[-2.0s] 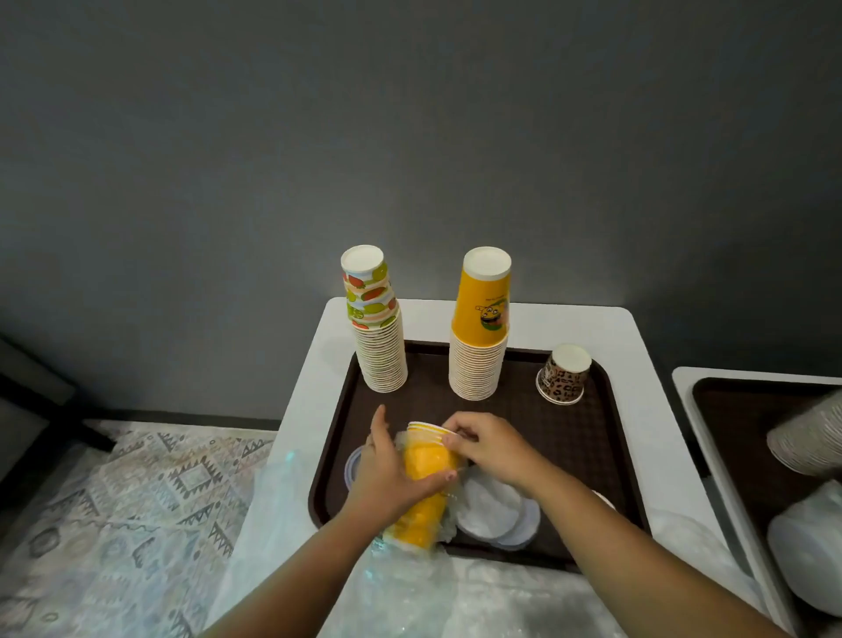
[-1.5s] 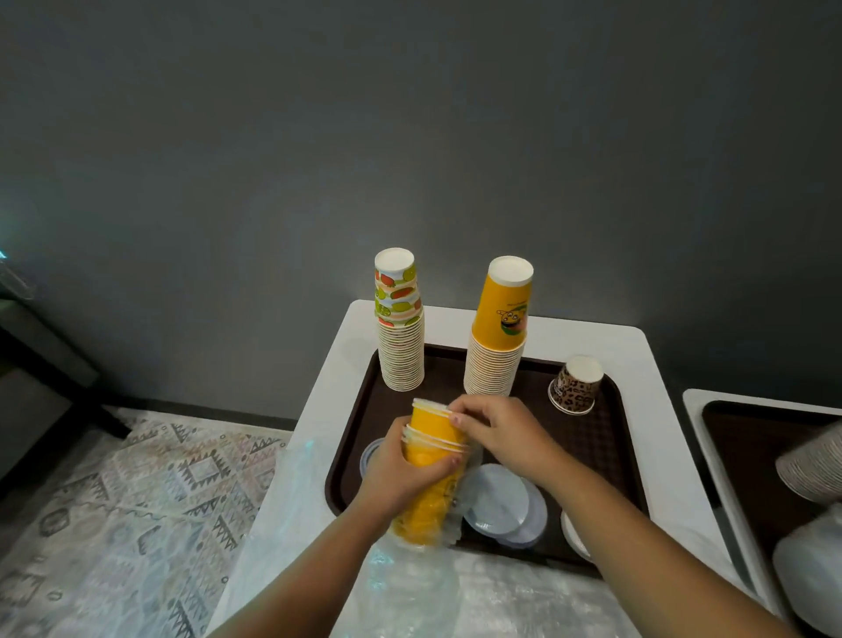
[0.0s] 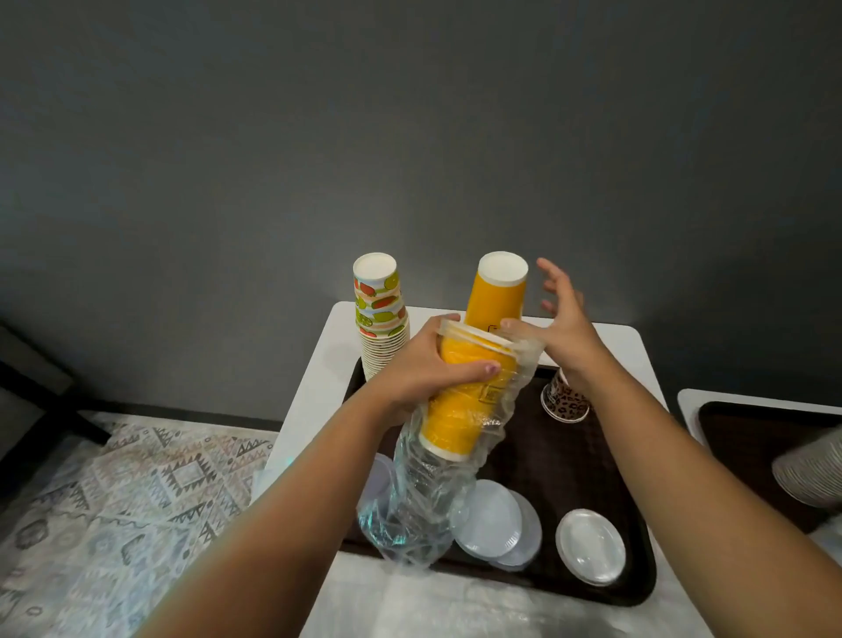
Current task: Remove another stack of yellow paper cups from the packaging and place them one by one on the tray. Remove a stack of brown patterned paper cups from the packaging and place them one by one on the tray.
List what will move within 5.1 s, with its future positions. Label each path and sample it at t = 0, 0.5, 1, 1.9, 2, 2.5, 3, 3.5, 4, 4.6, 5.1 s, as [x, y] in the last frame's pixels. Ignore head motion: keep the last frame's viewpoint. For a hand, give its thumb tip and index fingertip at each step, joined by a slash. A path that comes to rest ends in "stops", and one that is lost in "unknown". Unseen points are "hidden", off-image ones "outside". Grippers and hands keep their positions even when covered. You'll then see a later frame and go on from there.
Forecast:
yellow paper cup: [463, 396] [430, 429] [451, 392] [500, 300] stops
clear plastic cup sleeve: [432, 474] [403, 506] [406, 519] [414, 481] [415, 475] [444, 418] [374, 428] [442, 627] [457, 633] outside outside
left hand: [499, 371]/[465, 320] [474, 433]/[445, 370] [468, 453]/[450, 405] [432, 410]/[395, 338] [430, 402]/[396, 335] [403, 336]/[395, 338] [205, 342]/[192, 348] [285, 613]/[266, 566] outside/[451, 561] outside/[434, 590] outside/[390, 574]
right hand: [499, 320]/[537, 261] [428, 401]/[419, 395] [496, 406]/[426, 359] [469, 330]/[512, 289] [468, 332]/[512, 289] [453, 562]/[459, 433] [550, 518]/[549, 513] [621, 629]/[635, 625] outside/[459, 570] outside/[513, 597] outside/[575, 606]

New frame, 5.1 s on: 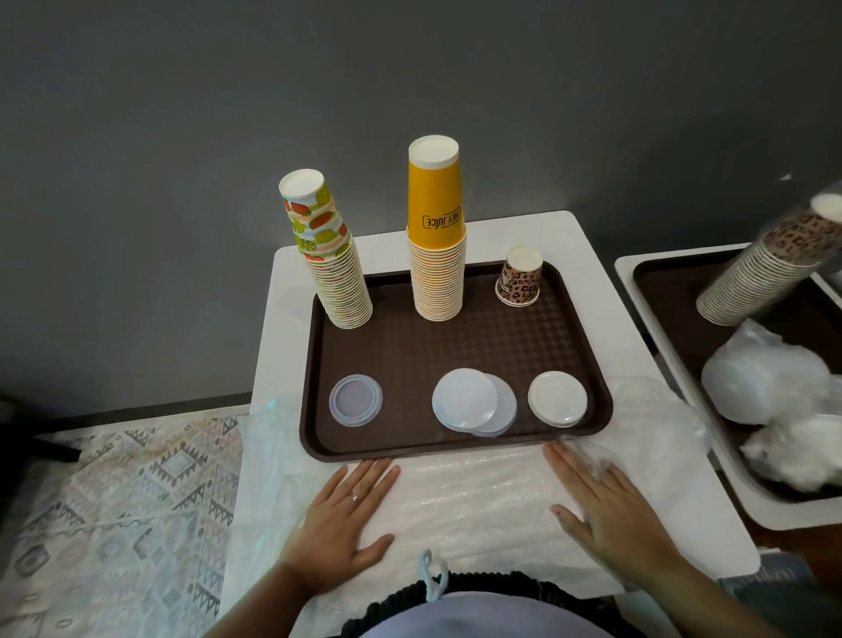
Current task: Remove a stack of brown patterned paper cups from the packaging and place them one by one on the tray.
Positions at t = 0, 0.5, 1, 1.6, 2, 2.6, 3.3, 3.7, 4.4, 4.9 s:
stack of leopard-print cups in plastic sleeve: [766, 266] [766, 266] [766, 266] [766, 266] [775, 263] [751, 266] [674, 268] [528, 399] [515, 428] [516, 432]
left hand: [391, 535]/[392, 470] [379, 509]/[379, 479] [575, 347]/[580, 307] [819, 235]/[819, 165] outside/[826, 194] [806, 262]/[793, 221] [652, 369]/[593, 302] [554, 505]/[502, 421] [546, 488]/[505, 424] [545, 506]/[499, 440]
right hand: [553, 501]/[552, 447] [594, 477]/[590, 441] [705, 367]/[711, 350] [771, 288]/[826, 258] [765, 296]/[785, 267] [778, 260]/[748, 263] [755, 188]/[758, 174] [536, 427]/[577, 297] [482, 500]/[510, 407] [483, 514]/[506, 434]

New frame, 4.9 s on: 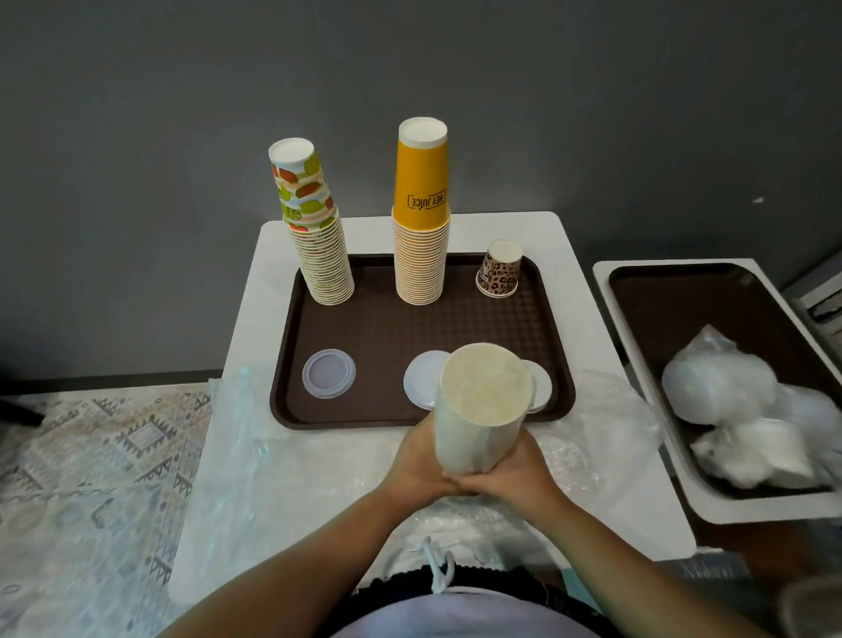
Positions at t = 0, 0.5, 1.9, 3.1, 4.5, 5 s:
stack of leopard-print cups in plastic sleeve: [480, 412] [475, 413] [479, 407] [468, 380] [445, 378] [450, 374]
brown leopard-print paper cup: hidden hidden [485, 381] [476, 333] [497, 248] [507, 226]
left hand: [497, 475]/[463, 415] [496, 485]/[437, 347] [486, 480]/[470, 441] [512, 416]/[465, 328] [479, 328]/[437, 293] [482, 327]/[440, 287]
right hand: [440, 484]/[470, 412] [441, 487]/[463, 417] [455, 473]/[471, 410] [509, 317]/[489, 285] [481, 281]/[483, 229] [484, 245]/[513, 212]

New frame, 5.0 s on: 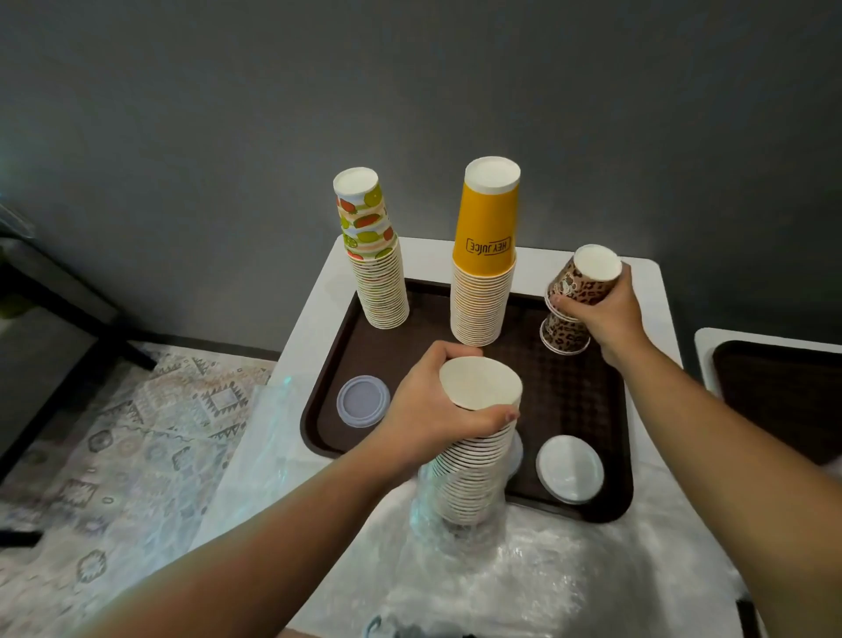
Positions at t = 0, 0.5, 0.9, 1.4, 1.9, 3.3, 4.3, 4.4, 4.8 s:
stack of leopard-print cups in plastic sleeve: [475, 447] [476, 451] [479, 458] [481, 470] [477, 474] [483, 470] [488, 492] [489, 483] [486, 481]
brown leopard-print paper cup: [583, 281] [571, 298] [571, 324] [577, 326] hidden hidden hidden hidden hidden
brown leopard-print paper cup: [480, 385] [485, 393] [487, 407] [479, 432] [521, 405] [578, 360] stops
brown leopard-print paper cup: hidden hidden hidden hidden hidden [489, 420] [497, 434] [496, 437] [488, 435]
left hand: [514, 412]/[478, 352] [519, 419]/[482, 354] [522, 432]/[481, 361] [534, 460]/[477, 373] [522, 442]/[472, 377] [527, 448]/[474, 374] [539, 469]/[485, 376] [543, 471]/[487, 379] [531, 456]/[484, 389]
right hand: [551, 298]/[595, 264] [561, 299]/[567, 264] [570, 327]/[575, 304] [467, 441]/[454, 368] [558, 399]/[526, 331] [538, 295]/[545, 271] [493, 430]/[463, 347] [485, 447]/[456, 365] [483, 447]/[465, 384]

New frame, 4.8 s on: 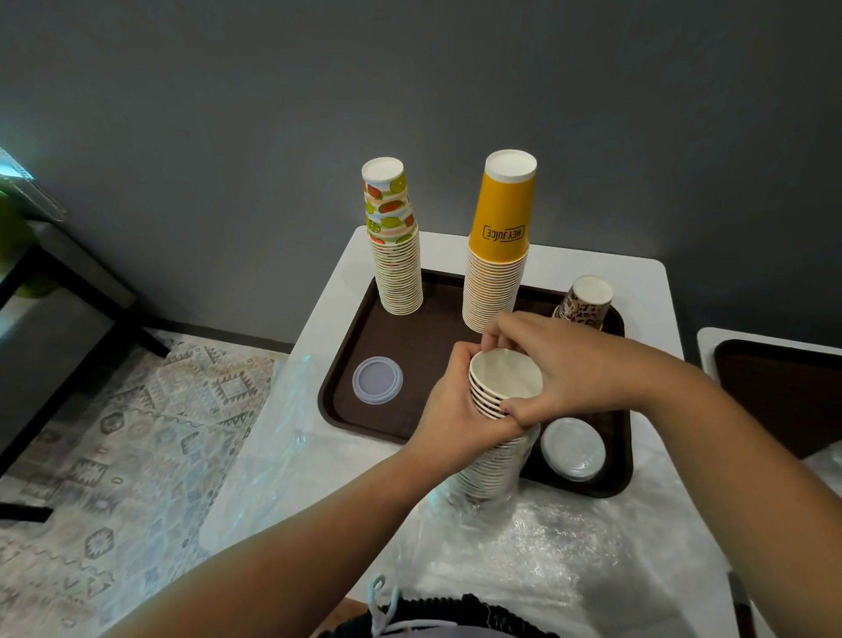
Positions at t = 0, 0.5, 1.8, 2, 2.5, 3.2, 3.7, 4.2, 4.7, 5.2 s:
brown leopard-print paper cup: [505, 378] [504, 379] [601, 271] [590, 279] [583, 302] [587, 294] [587, 294] [587, 294] hidden hidden
brown leopard-print paper cup: hidden hidden [506, 391] [505, 389] [505, 391] [506, 389] [544, 360] [623, 244] [588, 296] [589, 292]
left hand: [539, 417]/[496, 360] [537, 416]/[495, 362] [535, 423]/[498, 354] [534, 422]/[497, 352] [535, 429]/[495, 356] [542, 434]/[495, 359] [540, 429]/[499, 369] [543, 441]/[506, 370] [549, 434]/[510, 366] [545, 450]/[501, 372]
right hand: [495, 408]/[480, 351] [497, 416]/[490, 385] [568, 288]/[610, 255] [564, 284]/[607, 256] [575, 303]/[591, 264] [486, 420]/[475, 347] [578, 393]/[539, 323] [587, 257]/[627, 227] [576, 284]/[603, 251] [517, 352]/[512, 321]

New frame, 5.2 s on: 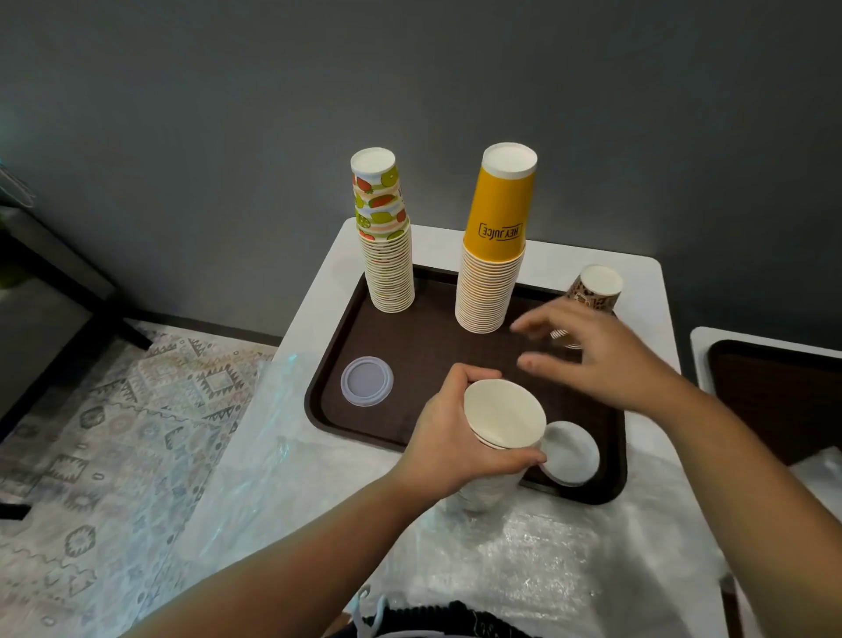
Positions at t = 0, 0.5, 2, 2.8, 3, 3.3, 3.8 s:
stack of leopard-print cups in plastic sleeve: [497, 447] [493, 457] [487, 449] [489, 460] [492, 462] [493, 470] [487, 475]
brown leopard-print paper cup: [504, 414] [500, 412] [590, 293] [597, 300] stops
brown leopard-print paper cup: hidden hidden [491, 413] [493, 415] [497, 416] [504, 417] [508, 408]
left hand: [542, 462]/[497, 380] [539, 465]/[503, 386] [522, 449]/[488, 385] [527, 469]/[482, 396] [538, 465]/[486, 393] [541, 464]/[490, 391] [533, 458]/[480, 398]
right hand: [515, 360]/[509, 325] [477, 446]/[465, 364] [579, 279]/[606, 251] [468, 458]/[452, 371] [473, 448]/[456, 364] [486, 448]/[458, 371] [511, 423]/[459, 360]

